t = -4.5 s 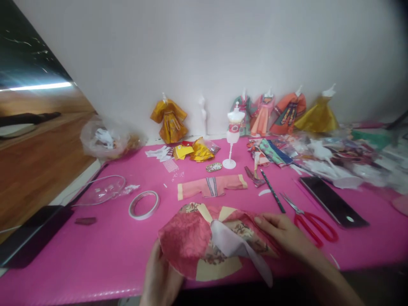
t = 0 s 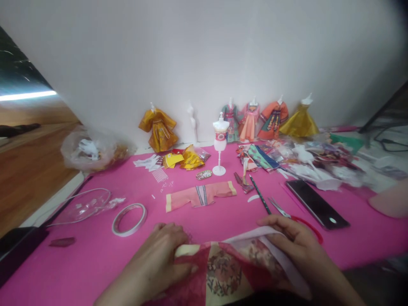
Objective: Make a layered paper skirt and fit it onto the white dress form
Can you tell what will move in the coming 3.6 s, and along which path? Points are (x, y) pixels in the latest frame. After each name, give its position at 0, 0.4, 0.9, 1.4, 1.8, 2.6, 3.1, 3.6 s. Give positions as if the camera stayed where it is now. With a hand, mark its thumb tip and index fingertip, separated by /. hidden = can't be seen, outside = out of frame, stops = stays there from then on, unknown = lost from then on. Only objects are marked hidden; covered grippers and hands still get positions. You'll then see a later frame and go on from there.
pink floral paper skirt with white lining: (226, 268) (222, 269) (222, 269) (218, 266) (208, 187) (214, 221) (212, 223) (213, 219)
right hand: (263, 233)/(259, 228) (266, 231)/(274, 244) (270, 222)/(273, 242) unknown

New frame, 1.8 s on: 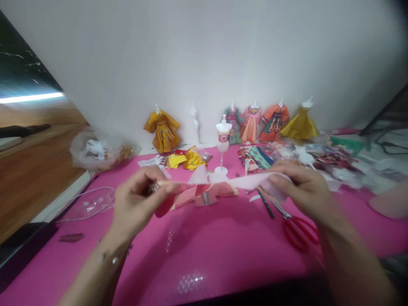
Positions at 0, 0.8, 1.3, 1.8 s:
pink floral paper skirt with white lining: (214, 184) (217, 218) (215, 221) (216, 218)
left hand: (174, 185)/(166, 189) (202, 247)/(208, 242) (207, 254)/(208, 233) (207, 242)/(214, 226)
right hand: (268, 176)/(260, 181) (245, 237)/(240, 240) (240, 244)/(232, 233) (231, 236)/(225, 227)

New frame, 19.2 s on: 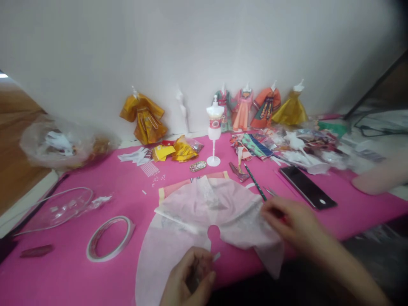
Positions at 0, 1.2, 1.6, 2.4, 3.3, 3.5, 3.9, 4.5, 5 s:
pink floral paper skirt with white lining: (210, 217) (203, 220) stops
left hand: (217, 272)/(210, 270) (216, 259)/(219, 245) (217, 258)/(218, 243) (217, 260)/(218, 245) (216, 259)/(217, 243) (217, 260)/(217, 244) (214, 249)/(216, 238) (216, 249)/(216, 237) (213, 250)/(216, 240)
right hand: (265, 213)/(264, 218) (218, 217)/(218, 223) (218, 218)/(217, 225) (217, 218)/(216, 223) (217, 220)/(218, 228) (217, 220)/(216, 226) (215, 219)/(215, 224) (215, 220)/(214, 213) (214, 219)/(216, 217)

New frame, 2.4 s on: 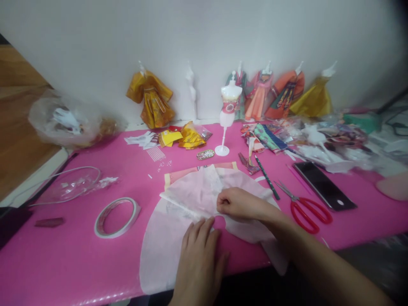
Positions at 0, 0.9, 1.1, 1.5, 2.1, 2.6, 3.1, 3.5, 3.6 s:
left hand: (220, 248)/(223, 234) (220, 248)/(221, 233) (220, 248)/(222, 233) (219, 238)/(221, 228) (220, 238)/(220, 227) (217, 239)/(220, 229) (218, 237)/(219, 224) (209, 219)/(215, 223) (198, 206)/(202, 210)
right hand: (223, 208)/(221, 213) (223, 210)/(223, 217) (223, 210)/(221, 216) (221, 209)/(220, 214) (220, 210)/(219, 203) (220, 208)/(221, 207) stops

